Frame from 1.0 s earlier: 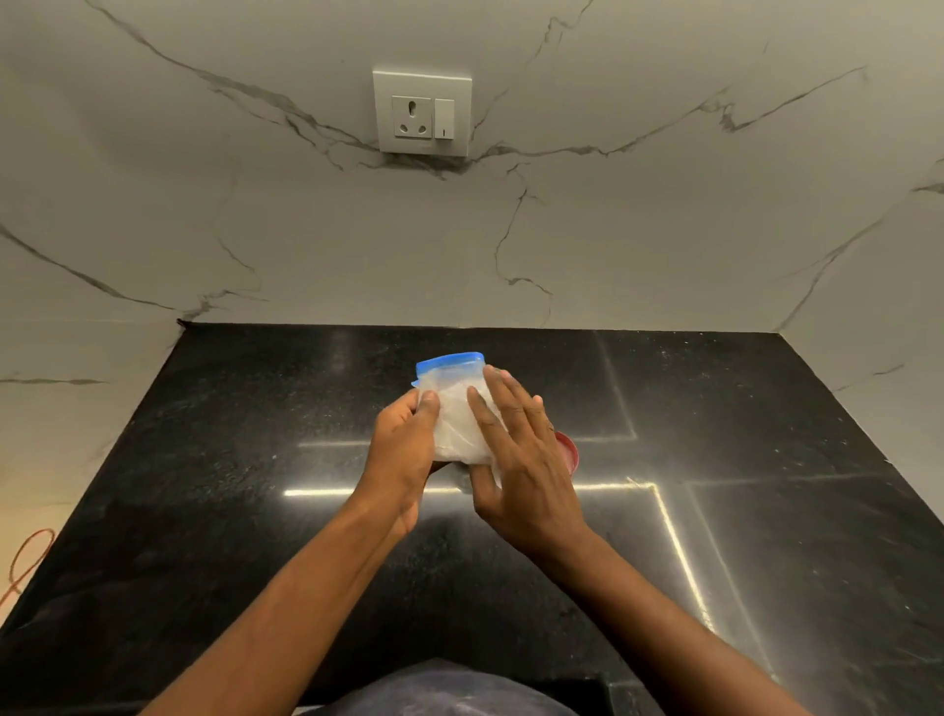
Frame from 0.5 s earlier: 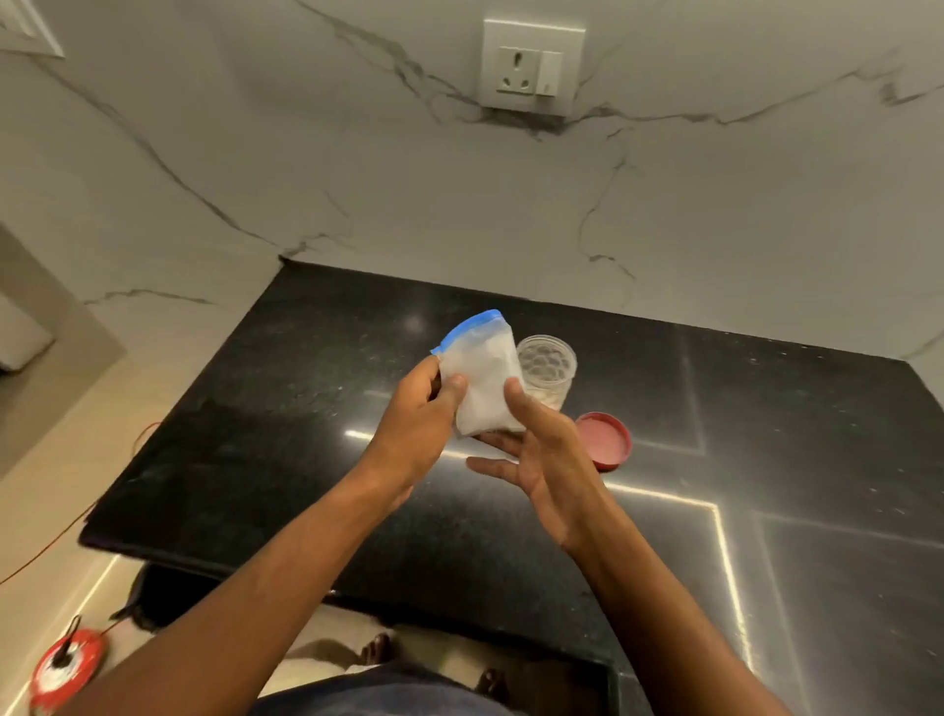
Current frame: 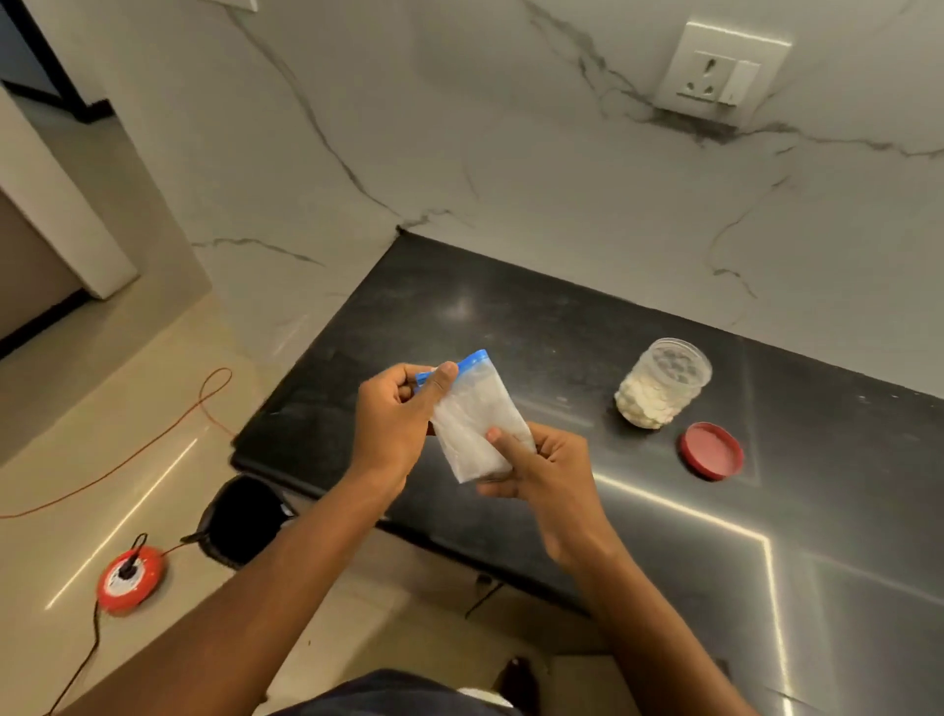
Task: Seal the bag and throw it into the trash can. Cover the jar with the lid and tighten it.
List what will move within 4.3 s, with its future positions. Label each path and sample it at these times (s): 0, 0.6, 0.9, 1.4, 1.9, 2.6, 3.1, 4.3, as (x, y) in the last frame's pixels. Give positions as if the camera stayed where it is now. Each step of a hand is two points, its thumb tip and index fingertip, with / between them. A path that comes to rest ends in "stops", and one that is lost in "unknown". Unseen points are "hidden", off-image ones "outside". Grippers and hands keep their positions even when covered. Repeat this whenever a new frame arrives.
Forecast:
clear zip bag with blue seal: (476, 418) (90, 473) (193, 488) (272, 513) (230, 517) (251, 523) (269, 528) (269, 528)
red jar lid: (711, 450) (711, 450) (711, 450) (711, 450) (711, 450) (711, 450) (711, 450) (739, 351)
left hand: (450, 366)/(443, 379) (23, 456)/(42, 467) (120, 494)/(127, 496) (206, 529)/(208, 528) (173, 526)/(175, 521) (117, 465)/(126, 456) (490, 436)/(485, 416) (717, 417)/(664, 351)
right hand: (492, 428)/(483, 427) (105, 486)/(101, 489) (197, 497)/(202, 499) (272, 520)/(285, 520) (243, 520)/(255, 515) (161, 460)/(160, 455) (552, 457)/(551, 454) (716, 365)/(756, 364)

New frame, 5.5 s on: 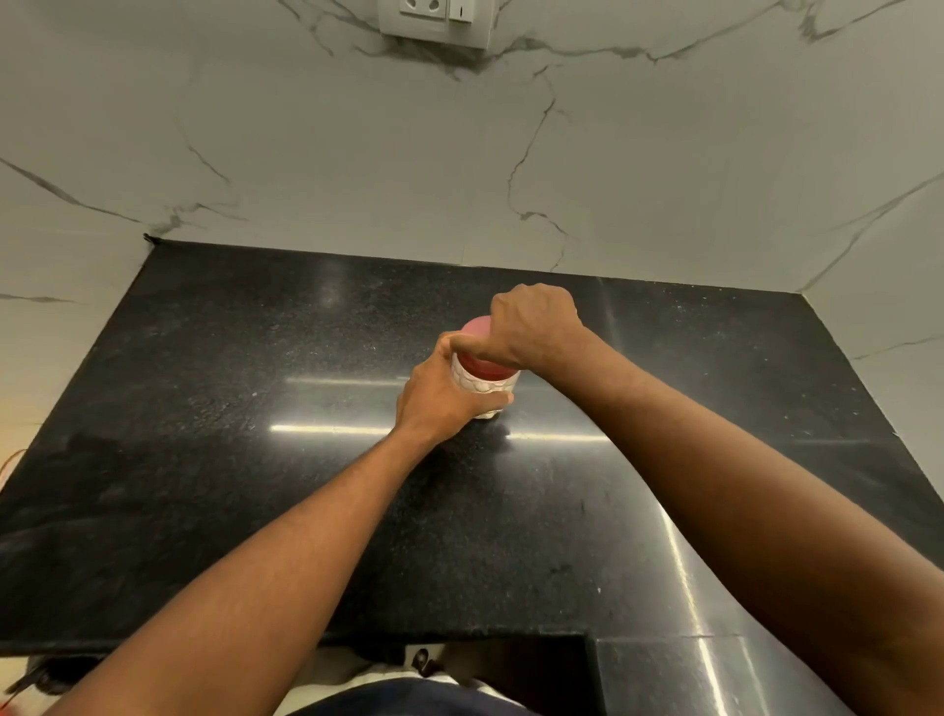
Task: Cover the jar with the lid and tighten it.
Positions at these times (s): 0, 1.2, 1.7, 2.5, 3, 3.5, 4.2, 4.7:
red jar lid: (488, 347) (488, 363) stops
clear jar with white contents: (485, 382) (480, 397) stops
left hand: (516, 394)/(471, 337) (514, 414)/(469, 344) stops
right hand: (445, 340)/(518, 335) (511, 397)/(450, 345) (463, 396)/(464, 329) (491, 404)/(459, 334) (489, 401)/(461, 332) (459, 394)/(486, 338) (474, 395)/(454, 347) (483, 399)/(458, 333)

